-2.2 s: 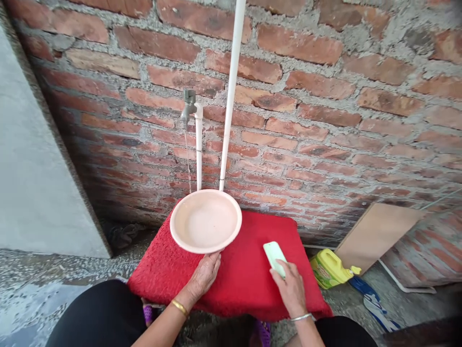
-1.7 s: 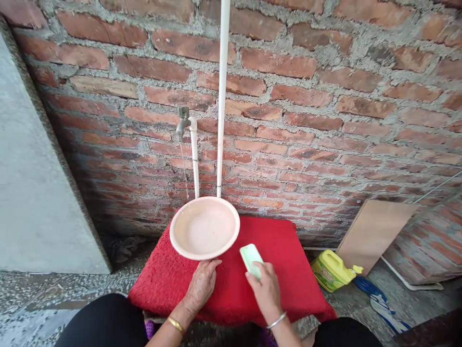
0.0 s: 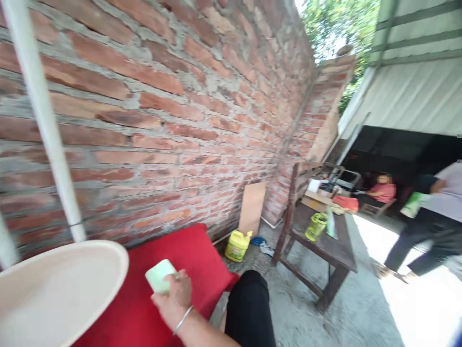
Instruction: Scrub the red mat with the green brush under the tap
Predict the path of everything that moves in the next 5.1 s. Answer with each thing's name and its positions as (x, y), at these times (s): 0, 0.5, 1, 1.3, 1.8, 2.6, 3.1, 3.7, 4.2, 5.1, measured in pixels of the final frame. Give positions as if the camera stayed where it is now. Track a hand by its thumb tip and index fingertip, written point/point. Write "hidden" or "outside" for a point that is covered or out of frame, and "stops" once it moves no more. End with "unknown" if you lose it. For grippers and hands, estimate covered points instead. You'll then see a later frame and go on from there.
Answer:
light green scrub brush: (162, 279) (172, 269) (157, 269) (152, 264) (181, 243) (210, 235) (221, 241) (223, 248) (215, 249) hidden
right hand: (146, 304)/(158, 284) (146, 294)/(158, 269) (153, 285)/(158, 271) (149, 277)/(152, 267) (175, 251)/(180, 245) (205, 241)/(209, 236) (217, 247)/(219, 243) (220, 255)/(221, 251) (212, 255)/(215, 251) unknown

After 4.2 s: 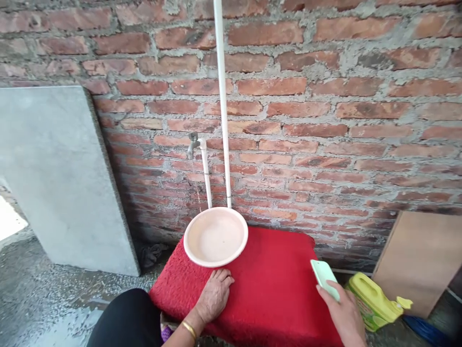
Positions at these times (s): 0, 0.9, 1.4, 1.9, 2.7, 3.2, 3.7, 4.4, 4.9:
light green scrub brush: (326, 280) hidden hidden (280, 274) (242, 280) (245, 283) (324, 296) (258, 271) (267, 258)
left hand: (222, 286)/(234, 283) (190, 177)/(193, 170) (193, 131)/(196, 132) (189, 131)/(184, 126) (213, 283)/(218, 280) (211, 280)/(218, 276) (211, 279)/(217, 275) (208, 277)/(213, 274) (208, 277)/(214, 275)

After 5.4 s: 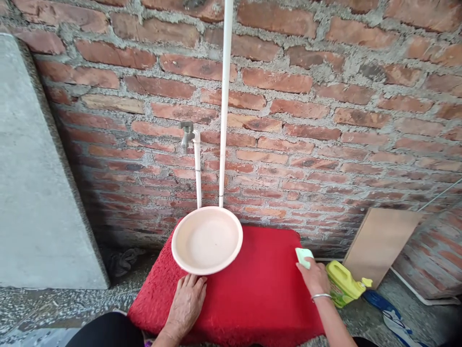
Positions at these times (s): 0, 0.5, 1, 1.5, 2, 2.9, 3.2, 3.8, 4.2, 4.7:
light green scrub brush: (305, 258) (247, 231) (296, 236) (244, 239) (307, 249) (294, 258) (313, 268) (315, 274) (310, 281) (294, 273)
right hand: (298, 261)/(302, 258) (244, 238)/(246, 233) (291, 239)/(295, 236) (240, 247)/(243, 241) (300, 250)/(305, 249) (290, 262)/(293, 257) (310, 270)/(312, 266) (313, 276)/(314, 272) (305, 284)/(307, 273) (290, 275)/(292, 267)

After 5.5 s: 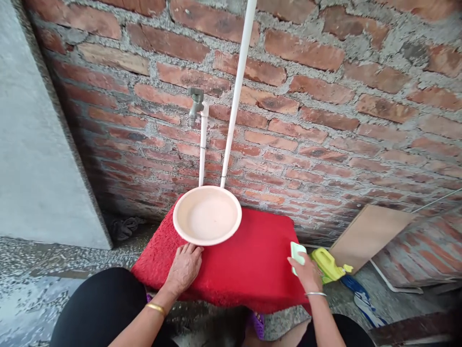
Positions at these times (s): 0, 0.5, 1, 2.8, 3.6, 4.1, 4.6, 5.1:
light green scrub brush: (298, 256) (290, 282) (310, 291) (255, 266) (254, 270) (207, 255) (222, 250) (236, 232)
left hand: (197, 254)/(202, 251) (196, 253)/(201, 249) (198, 253)/(204, 250) (190, 227)/(190, 230) (177, 216)/(176, 218) (175, 215)/(172, 223) (173, 215)/(173, 223) (171, 218)/(174, 226)
right hand: (292, 256)/(298, 254) (290, 293)/(290, 280) (304, 292)/(311, 282) (250, 273)/(254, 261) (248, 271)/(252, 261) (207, 267)/(204, 254) (216, 252)/(222, 245) (230, 233)/(236, 231)

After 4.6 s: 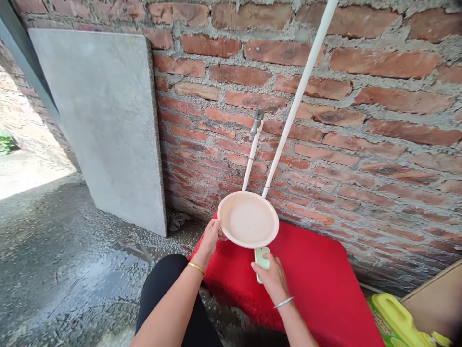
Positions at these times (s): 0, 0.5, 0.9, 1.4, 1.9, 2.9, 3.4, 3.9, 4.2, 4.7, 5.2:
light green scrub brush: (263, 263) (277, 248) (298, 251) (277, 270) (295, 259) (302, 238) (301, 234) (330, 242) (363, 268) (367, 289) (373, 289)
left hand: (222, 218)/(221, 225) (222, 220)/(222, 229) (228, 240)/(226, 244) (243, 260)/(247, 254) (243, 262)/(246, 256) (241, 262)/(246, 258) (240, 262)/(243, 257) (240, 262)/(243, 258) (239, 262)/(242, 257) (236, 260)/(237, 255) (237, 260)/(238, 254)
right hand: (257, 263)/(262, 258) (271, 246)/(276, 246) (292, 253)/(297, 249) (278, 280)/(277, 268) (293, 263)/(294, 259) (300, 244)/(301, 237) (299, 239)/(301, 235) (327, 245)/(326, 242) (359, 263)/(356, 264) (370, 284)/(360, 282) (367, 282)/(367, 283)

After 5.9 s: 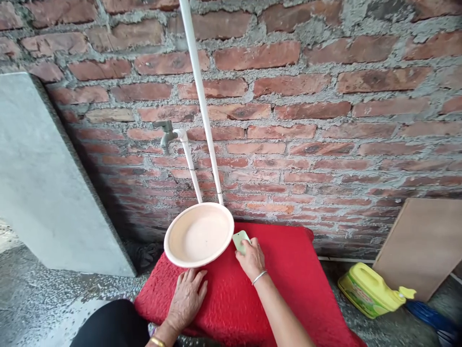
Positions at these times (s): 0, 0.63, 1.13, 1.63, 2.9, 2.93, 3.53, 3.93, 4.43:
light green scrub brush: (242, 243) (306, 241) (260, 232) (313, 252) (285, 273) (294, 275) (274, 295) (321, 302) (272, 312)
right hand: (239, 253)/(241, 244) (299, 243)/(308, 241) (256, 240)/(259, 233) (307, 256)/(313, 252) (280, 283)/(284, 275) (288, 283)/(293, 276) (272, 306)/(273, 295) (312, 310)/(320, 302) (269, 328)/(271, 315)

